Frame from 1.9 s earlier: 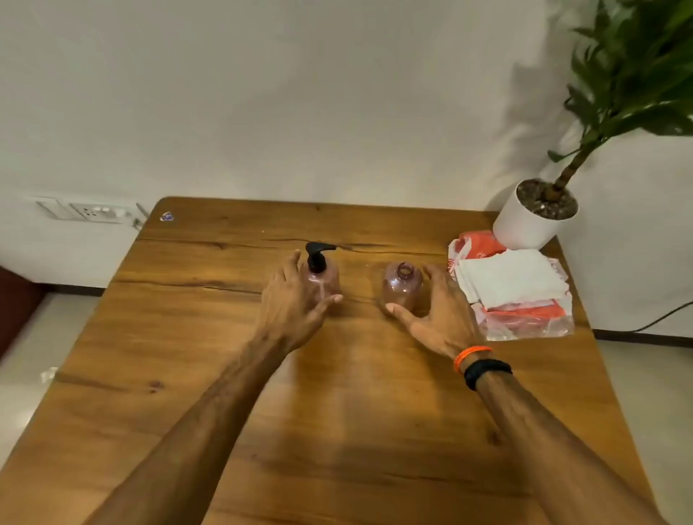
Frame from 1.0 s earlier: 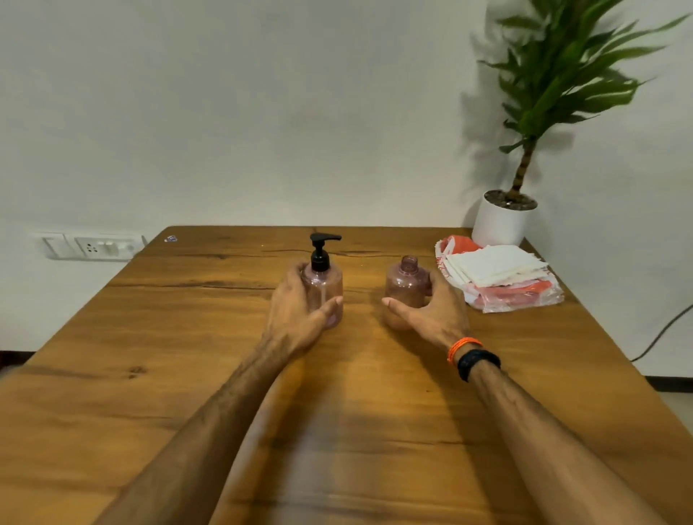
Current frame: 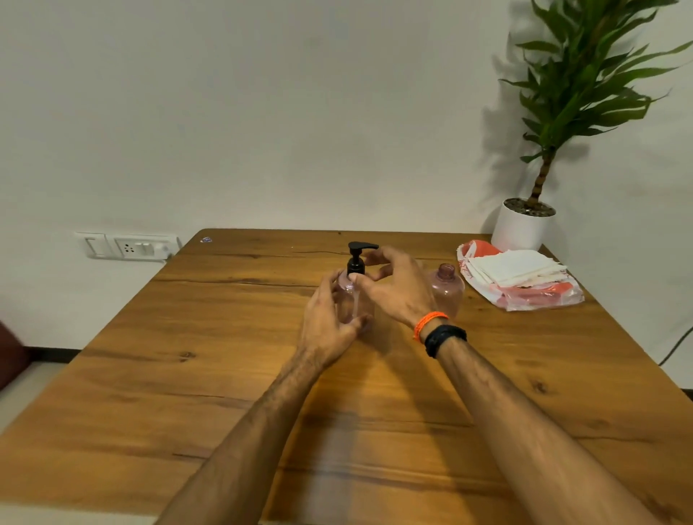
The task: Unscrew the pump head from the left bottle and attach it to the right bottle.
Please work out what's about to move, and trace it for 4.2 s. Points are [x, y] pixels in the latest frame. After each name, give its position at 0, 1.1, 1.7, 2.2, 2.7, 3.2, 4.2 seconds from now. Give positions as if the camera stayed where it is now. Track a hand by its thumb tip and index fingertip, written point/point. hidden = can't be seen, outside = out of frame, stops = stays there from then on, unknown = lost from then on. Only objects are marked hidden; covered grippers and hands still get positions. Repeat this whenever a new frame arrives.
left hand: [374, 316]/[341, 268] [371, 326]/[343, 291] [364, 322]/[345, 294] [370, 325]/[341, 290] [367, 321]/[336, 293] [369, 320]/[340, 292] [372, 324]/[329, 288]
right hand: [349, 273]/[362, 255] [343, 278]/[347, 260] [336, 272]/[343, 263] [340, 277]/[339, 264] [329, 272]/[340, 258] [334, 272]/[342, 280] [341, 280]/[345, 260]

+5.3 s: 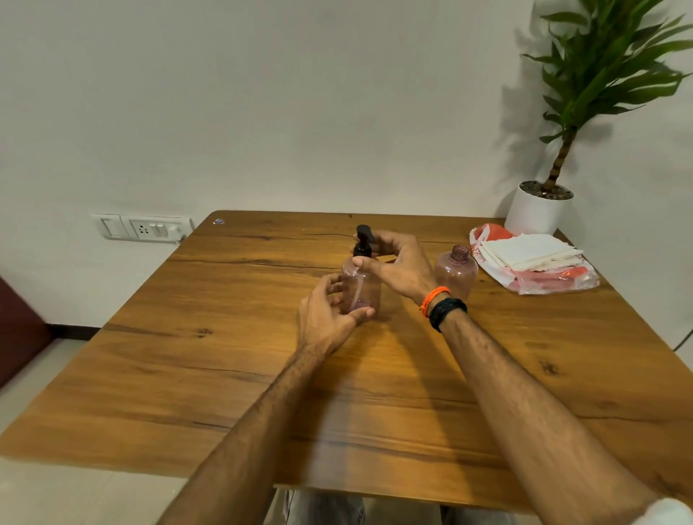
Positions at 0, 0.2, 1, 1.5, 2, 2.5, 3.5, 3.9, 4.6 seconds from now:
black pump head with tube: [363, 244] [362, 244] [362, 244] [361, 242] [362, 241] [362, 243] [384, 178] [383, 191] [497, 132]
left hand: [377, 311]/[343, 276] [376, 311]/[343, 276] [375, 312]/[343, 276] [375, 313]/[344, 277] [375, 313]/[343, 276] [375, 312]/[343, 277] [375, 313]/[342, 275] [375, 312]/[343, 275] [473, 266]/[425, 218]
right hand: [352, 261]/[356, 239] [345, 259]/[358, 241] [342, 260]/[356, 242] [347, 259]/[358, 241] [352, 260]/[356, 243] [357, 261]/[361, 237] [372, 200]/[379, 179] [370, 209]/[378, 189] [481, 149]/[493, 130]

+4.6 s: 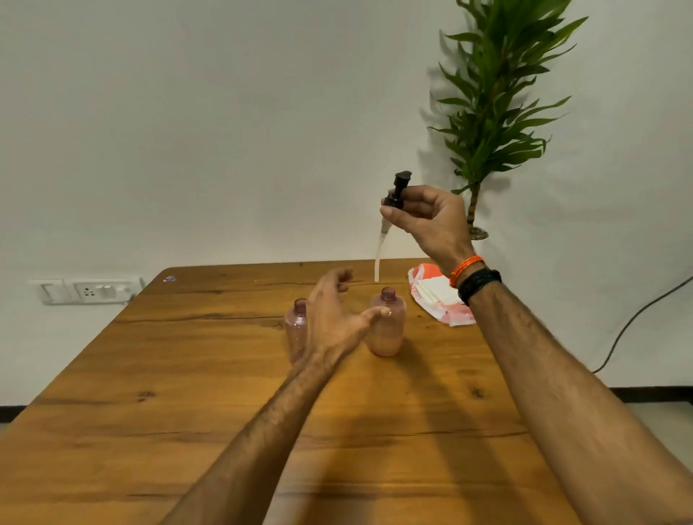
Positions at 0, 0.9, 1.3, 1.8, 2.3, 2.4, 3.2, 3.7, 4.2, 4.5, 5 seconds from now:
black pump head with tube: [395, 196] [395, 228] [391, 266] [389, 281] stops
left hand: [392, 306]/[351, 267] [409, 322]/[374, 294] [407, 324]/[374, 293] stops
right hand: [384, 210]/[394, 194] [386, 243]/[393, 228] [380, 280]/[388, 264] [379, 299]/[383, 278] [370, 297]/[391, 281] [376, 296]/[385, 272] [374, 298]/[391, 281] [375, 298]/[392, 280] [380, 297]/[387, 276] [379, 301]/[390, 285] [379, 302]/[384, 282]

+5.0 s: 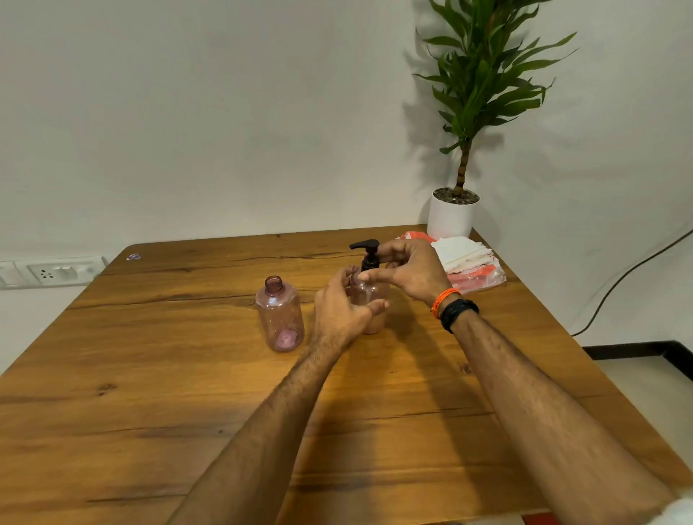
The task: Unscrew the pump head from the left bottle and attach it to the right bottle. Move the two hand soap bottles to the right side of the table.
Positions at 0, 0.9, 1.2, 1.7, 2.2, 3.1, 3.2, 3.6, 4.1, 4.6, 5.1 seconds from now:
black pump head with tube: [370, 257] [371, 255] [370, 255] [369, 255] [369, 258] [364, 235] stops
empty translucent purple bottle: [279, 315] [279, 315] [279, 315] [279, 315] [279, 315] [279, 315] [279, 315] [279, 315] [270, 321] [340, 306] [504, 289]
translucent purple bottle with soap: [370, 296] [370, 297] [369, 297] [368, 296] [370, 299] [364, 274] stops
left hand: [388, 300]/[354, 266] [389, 301]/[353, 266] [390, 300]/[354, 265] [386, 298]/[356, 269] [391, 311]/[342, 265] [369, 305]/[344, 264] [370, 304]/[343, 267] [336, 316]/[323, 300] [249, 358]/[233, 340] [301, 344]/[286, 324] [441, 331]/[426, 313]
right hand: [360, 276]/[366, 254] [368, 275]/[360, 252] [364, 275]/[358, 257] [359, 275]/[360, 252] [383, 275]/[388, 254] [382, 292]/[379, 265] [382, 293]/[382, 267] [359, 306]/[356, 294] [263, 333]/[299, 292] [324, 315]/[354, 284] [476, 296]/[509, 278]

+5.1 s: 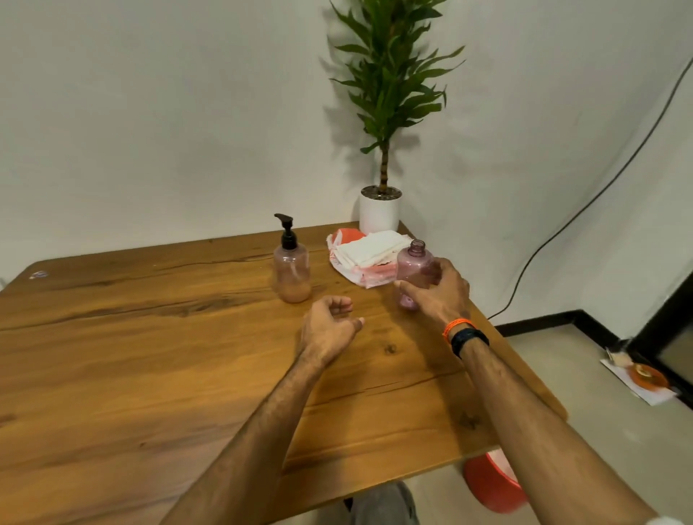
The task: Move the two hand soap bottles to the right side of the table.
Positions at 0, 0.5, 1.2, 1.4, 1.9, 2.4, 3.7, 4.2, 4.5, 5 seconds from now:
black pump head with tube: [288, 233] [288, 233] [288, 233] [289, 233] [285, 249] [286, 270] [251, 302] [235, 328] stops
translucent purple bottle with soap: [291, 273] [291, 273] [291, 273] [288, 269] [285, 288] [288, 322] [285, 335] [276, 351] stops
left hand: [364, 317]/[352, 302] [360, 318]/[347, 302] [265, 311]/[252, 296] [256, 315]/[243, 300] [251, 322]/[237, 306] [221, 340]/[208, 324] [182, 363]/[178, 348] stops
right hand: [394, 282]/[424, 263] [402, 271]/[440, 253] [276, 269]/[308, 235] [265, 266]/[305, 227] [263, 286]/[299, 220] [265, 312]/[283, 238] [259, 339]/[233, 281] [251, 361]/[214, 311] stops

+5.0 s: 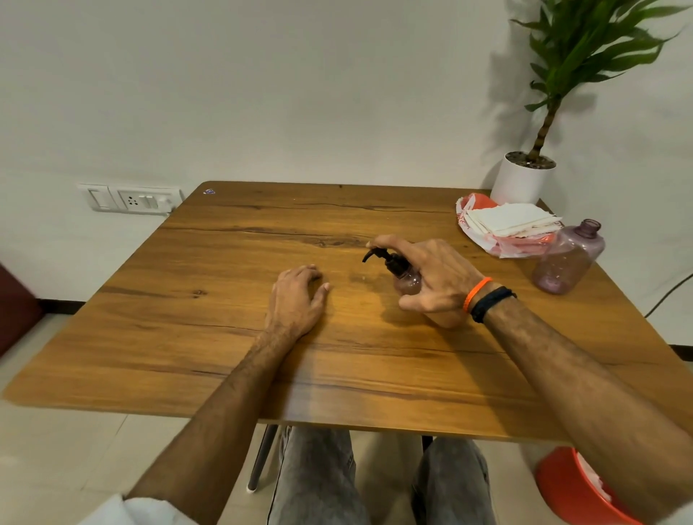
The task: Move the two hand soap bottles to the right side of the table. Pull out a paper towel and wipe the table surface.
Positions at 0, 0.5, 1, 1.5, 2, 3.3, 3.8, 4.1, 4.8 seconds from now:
black pump head with tube: [391, 260] [439, 226] [445, 230] [435, 223] [401, 185] stops
translucent purple bottle with soap: [422, 292] [441, 275] [434, 274] [428, 266] [398, 225] stops
left hand: [326, 284]/[320, 272] [326, 285]/[321, 274] [324, 286]/[321, 275] [326, 286]/[322, 275] [325, 285]/[321, 272] [482, 221]/[475, 216] [492, 214]/[483, 217] [490, 228]/[492, 216] [497, 218]/[495, 211]
right hand: [397, 293]/[373, 239] [422, 261]/[433, 194] [410, 268]/[454, 206] [408, 278]/[439, 242] [379, 237]/[408, 212] [498, 247]/[510, 226] [501, 242]/[507, 233] stops

